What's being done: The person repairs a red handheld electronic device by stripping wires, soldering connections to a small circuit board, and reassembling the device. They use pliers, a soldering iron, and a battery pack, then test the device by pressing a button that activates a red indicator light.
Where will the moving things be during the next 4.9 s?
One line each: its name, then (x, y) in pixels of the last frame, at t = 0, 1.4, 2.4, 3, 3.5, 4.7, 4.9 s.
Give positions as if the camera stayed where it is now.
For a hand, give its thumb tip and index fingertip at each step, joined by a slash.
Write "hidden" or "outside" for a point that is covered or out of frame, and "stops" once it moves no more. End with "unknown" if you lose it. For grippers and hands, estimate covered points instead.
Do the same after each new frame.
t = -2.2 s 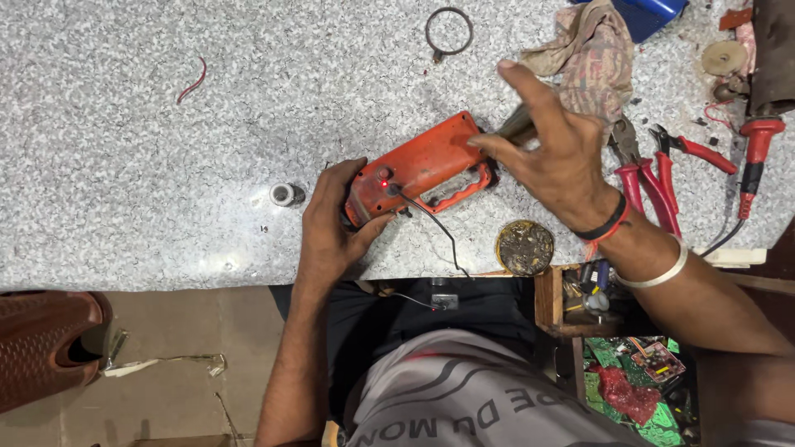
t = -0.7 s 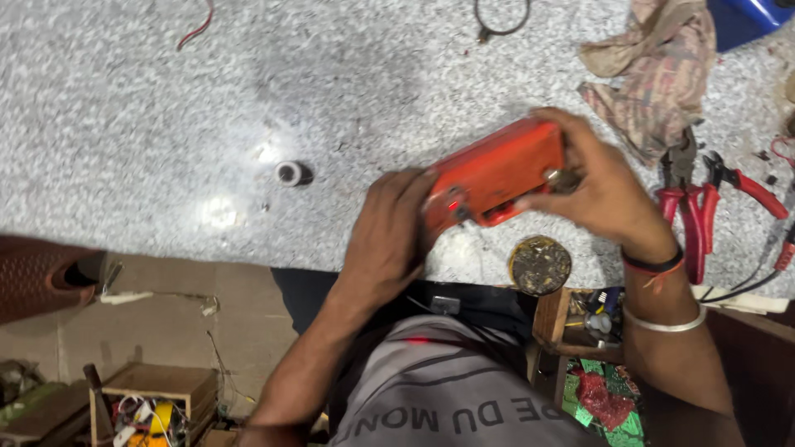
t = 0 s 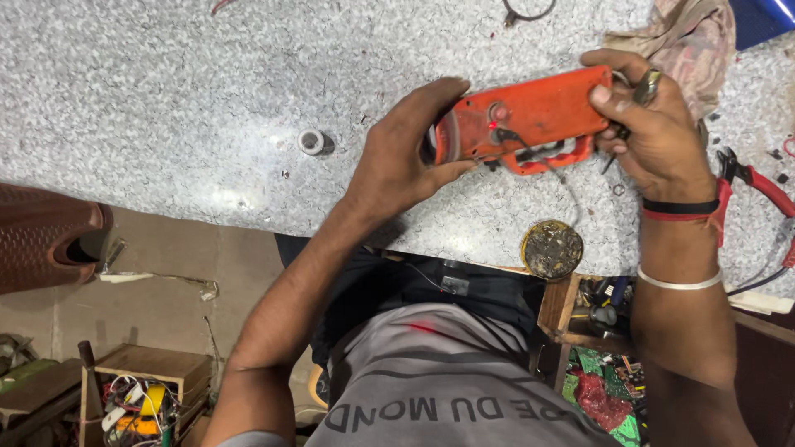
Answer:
red handheld torch: (528, 118) (515, 144) (516, 150) (509, 135) stops
olive-handled screwdriver: (638, 99) (597, 100) (601, 116) (610, 115) (612, 109) (715, 36) (623, 66)
left hand: (481, 169)/(466, 83) (370, 136)/(363, 120) (454, 167)/(452, 161) (427, 134)/(432, 126) (433, 132)/(436, 129) (468, 193)/(439, 128) (465, 192)/(438, 127)
right hand: (593, 90)/(584, 58) (564, 110)/(561, 83) (546, 168)/(565, 86) (536, 152)/(585, 84) (542, 149)/(587, 81) (660, 59)/(663, 45) (599, 73)/(637, 10)

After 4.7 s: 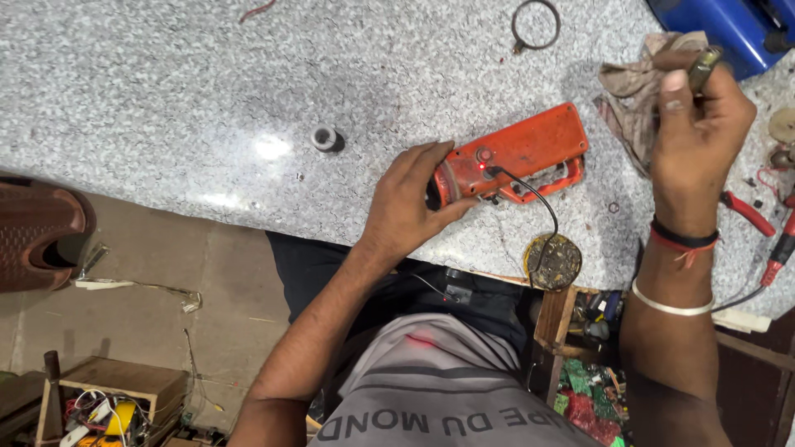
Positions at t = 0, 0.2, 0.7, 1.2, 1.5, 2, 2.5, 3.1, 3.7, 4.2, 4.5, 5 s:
red handheld torch: (512, 155) (514, 155) (506, 161) (489, 171) (485, 176) (486, 174) (490, 168) (493, 167) (490, 164) (502, 156) stops
olive-handled screwdriver: (699, 75) (623, 94) (510, 140) (492, 132) (485, 141) (487, 131) (490, 135) (486, 135) (489, 128) (472, 133) (463, 143) (484, 132)
right hand: (651, 92)/(653, 80) (601, 99)/(636, 46) (495, 156)/(490, 99) (466, 153)/(451, 95) (461, 168)/(440, 98) (457, 159)/(450, 62) (460, 158)/(466, 58) (464, 156)/(458, 65) (461, 157)/(470, 65) (452, 157)/(449, 66) (441, 162)/(429, 84) (460, 161)/(459, 68)

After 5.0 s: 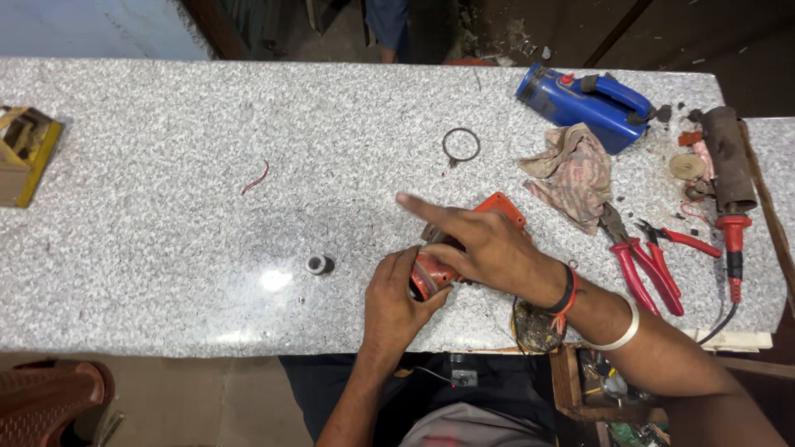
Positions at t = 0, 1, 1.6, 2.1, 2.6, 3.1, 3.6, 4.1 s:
olive-handled screwdriver: (435, 233) (432, 237) (437, 231) (429, 235) (438, 235) (429, 241) (419, 247) (436, 236)
right hand: (424, 259)/(402, 195) (426, 254)/(404, 207) (428, 254)/(408, 212) (425, 254)/(398, 209) (417, 255)/(398, 194) (426, 263)/(399, 227) (430, 263)/(393, 221) (430, 258)/(406, 210)

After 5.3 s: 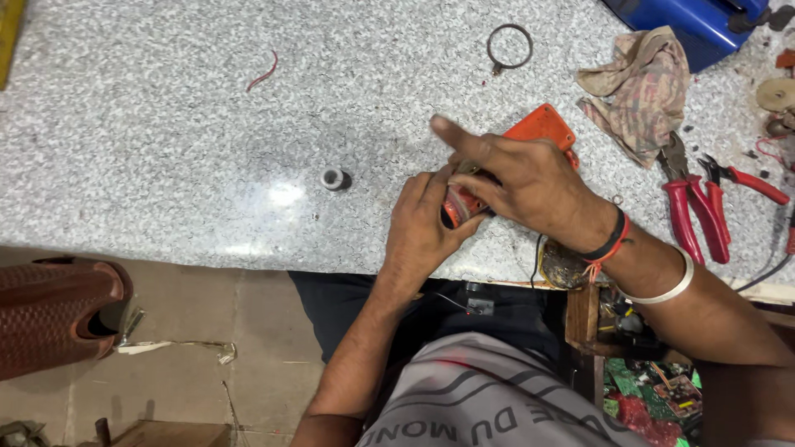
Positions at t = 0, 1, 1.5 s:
right hand: (456, 188)/(440, 122) (447, 182)/(441, 124) (460, 177)/(467, 105)

